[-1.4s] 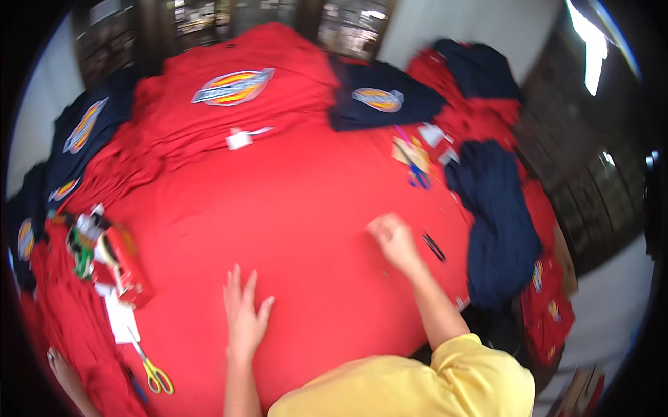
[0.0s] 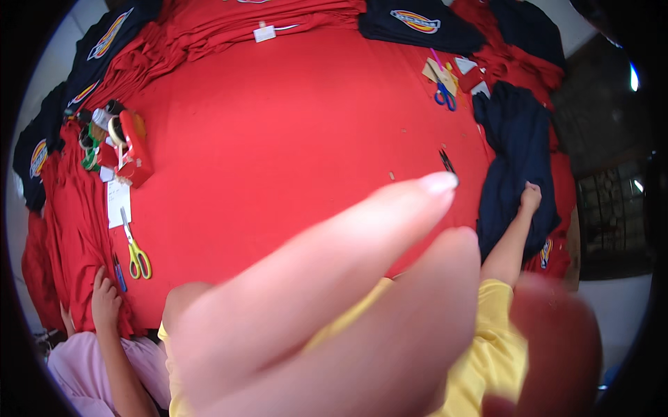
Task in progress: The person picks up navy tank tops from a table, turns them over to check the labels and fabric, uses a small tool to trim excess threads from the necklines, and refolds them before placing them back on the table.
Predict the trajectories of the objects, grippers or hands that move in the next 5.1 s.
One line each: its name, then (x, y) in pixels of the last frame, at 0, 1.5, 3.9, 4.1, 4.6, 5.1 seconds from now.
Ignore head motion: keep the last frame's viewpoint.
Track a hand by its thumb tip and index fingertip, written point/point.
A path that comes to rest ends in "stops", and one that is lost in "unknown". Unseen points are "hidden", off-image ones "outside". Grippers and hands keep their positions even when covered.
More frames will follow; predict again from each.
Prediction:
navy Dickies tank top: (522, 177) (316, 290) (319, 207) (315, 199) stops
left hand: (374, 284)/(418, 292) (206, 289)/(200, 278) (223, 115)/(211, 127) (218, 67)/(206, 70) (182, 68)/(177, 68) (151, 84)/(131, 90)
right hand: (529, 183)/(530, 187) (334, 294)/(328, 293) (350, 102)/(359, 101) (345, 106)/(357, 104) (348, 106)/(360, 105) (353, 109)/(365, 108)

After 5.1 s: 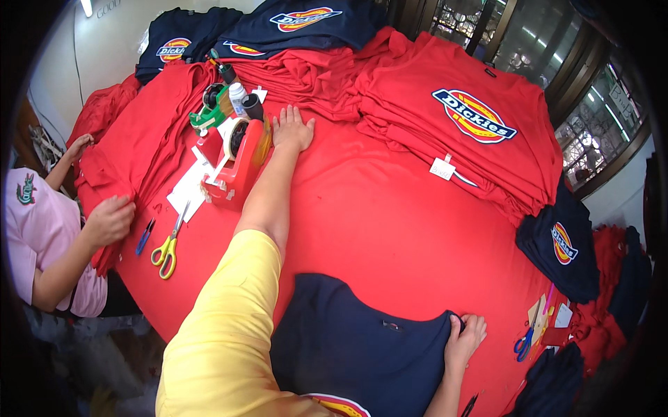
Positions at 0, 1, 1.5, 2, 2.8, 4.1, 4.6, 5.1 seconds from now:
navy Dickies tank top: (360, 360) (351, 361) (348, 372) (352, 370) (356, 367) (349, 396) (339, 385) (343, 387)
left hand: (314, 121)/(294, 106) (258, 309)/(255, 288) (348, 261)/(323, 250) (302, 262)/(285, 263) (316, 248)/(332, 259) outside/(370, 408) (392, 389)/(382, 389) (400, 407)/(410, 392)
right hand: (453, 318)/(463, 323) (453, 310)/(461, 306) (460, 309)/(467, 317) (479, 335)/(475, 338) (497, 327)/(477, 318) outside/(377, 405) (398, 403)/(400, 395) (422, 407)/(425, 406)

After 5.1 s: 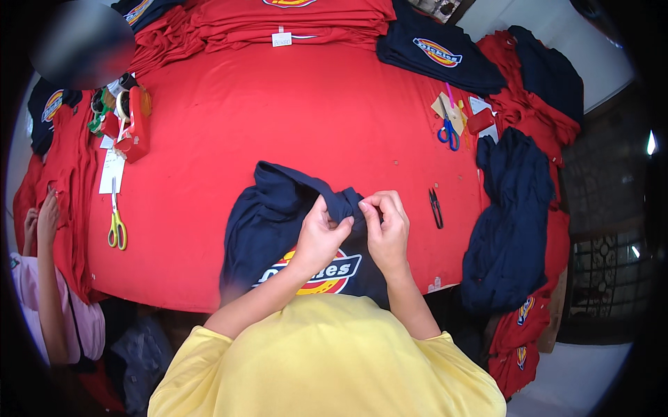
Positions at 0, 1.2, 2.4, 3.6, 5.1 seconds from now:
black thread snips: (435, 208) (364, 240) (357, 236) (369, 223) (361, 236)
left hand: (350, 217)/(346, 196) (337, 202)/(335, 196) (345, 208)/(335, 195) (341, 208)/(342, 199) (352, 209)/(341, 204)
right hand: (366, 203)/(370, 201) (375, 229)/(366, 224) (366, 223)/(364, 225) (356, 216)/(362, 206) (373, 226)/(370, 221)

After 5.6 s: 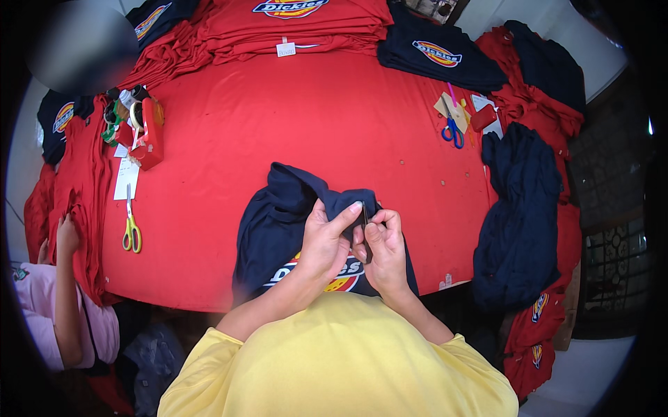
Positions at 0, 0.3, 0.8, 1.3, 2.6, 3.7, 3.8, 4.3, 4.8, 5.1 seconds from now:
navy Dickies tank top: (303, 235) (304, 235) (312, 236) (320, 216) (309, 226) (316, 244) (315, 244) (318, 244) (309, 255) (307, 252)
black thread snips: (366, 231) (396, 208) (389, 194) (438, 138) hidden hidden hidden hidden (308, 213) (347, 242)
left hand: (357, 203)/(348, 199) (344, 197)/(344, 192) (346, 202)/(346, 192) (231, 151)/(236, 152) (231, 154)/(221, 161) (250, 290)/(254, 280) (257, 294)/(257, 284) (252, 292)/(248, 291) (293, 250)/(274, 218) (305, 264)/(290, 250)
right hand: (371, 225)/(374, 220) (383, 212)/(390, 192) (381, 192)/(378, 192) (425, 135)/(429, 129) (367, 122)/(378, 122) (289, 288)/(290, 280) (290, 287)/(290, 280) (380, 240)/(388, 232) (307, 221)/(299, 217) (338, 248)/(326, 245)

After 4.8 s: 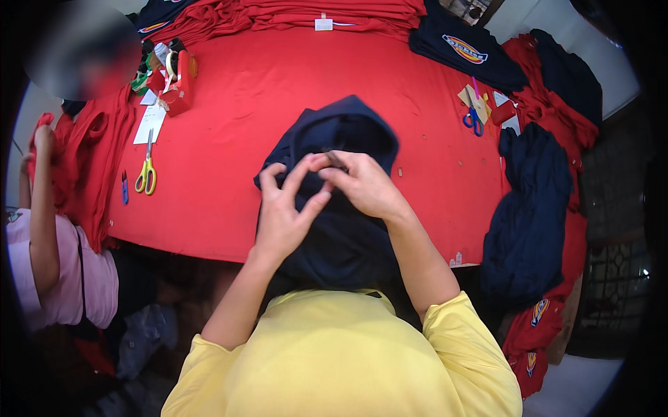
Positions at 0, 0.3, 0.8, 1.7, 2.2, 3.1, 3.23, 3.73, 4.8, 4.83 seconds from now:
navy Dickies tank top: (332, 203) (327, 208) (322, 206) (325, 202) (324, 202) (329, 200) (339, 212) (333, 113) (330, 118) (329, 118)
black thread snips: (336, 162) (368, 201) (363, 208) (353, 219) (349, 213) (517, 208) (539, 207) hidden hidden hidden
left hand: (316, 197)/(303, 163) (322, 221)/(309, 204) (319, 227)/(303, 216) (334, 217)/(329, 208) (332, 215)/(328, 206) (256, 216)/(244, 202) (161, 214)/(151, 204) (268, 169)/(256, 136) (235, 177)/(226, 174) (235, 178)/(226, 174)
right hand: (334, 169)/(327, 165) (358, 206)/(347, 202) (351, 205)/(343, 196) (356, 225)/(359, 213) (351, 220)/(353, 209) (419, 211)/(425, 205) (520, 204)/(521, 202) (431, 153)/(432, 140) (438, 185)/(445, 180) (439, 185)/(445, 180)

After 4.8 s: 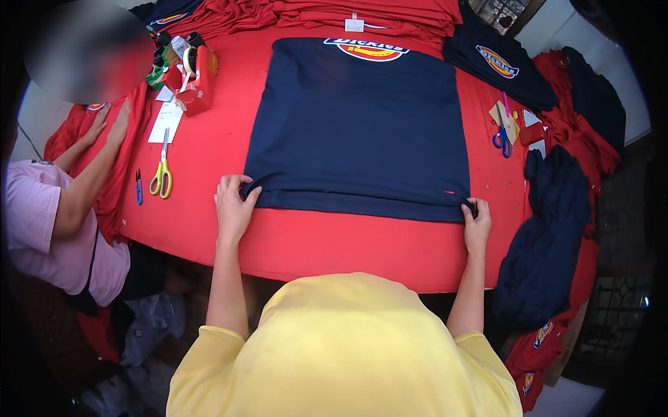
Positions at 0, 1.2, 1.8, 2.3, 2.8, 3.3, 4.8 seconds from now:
navy Dickies tank top: (360, 130) (359, 200) (350, 141) (343, 162) (345, 161) (351, 181) (369, 188)
left hand: (257, 187)/(248, 182) (181, 259)/(190, 246) (295, 178)/(279, 146) (278, 257)/(272, 234) (253, 288)/(255, 269) (215, 301)/(221, 296) (253, 235)/(250, 225)
right hand: (464, 206)/(470, 202) (532, 271)/(530, 264) (430, 179)/(434, 161) (436, 239)/(424, 224) (432, 238)/(424, 228) (476, 263)/(470, 260) (490, 223)/(494, 220)

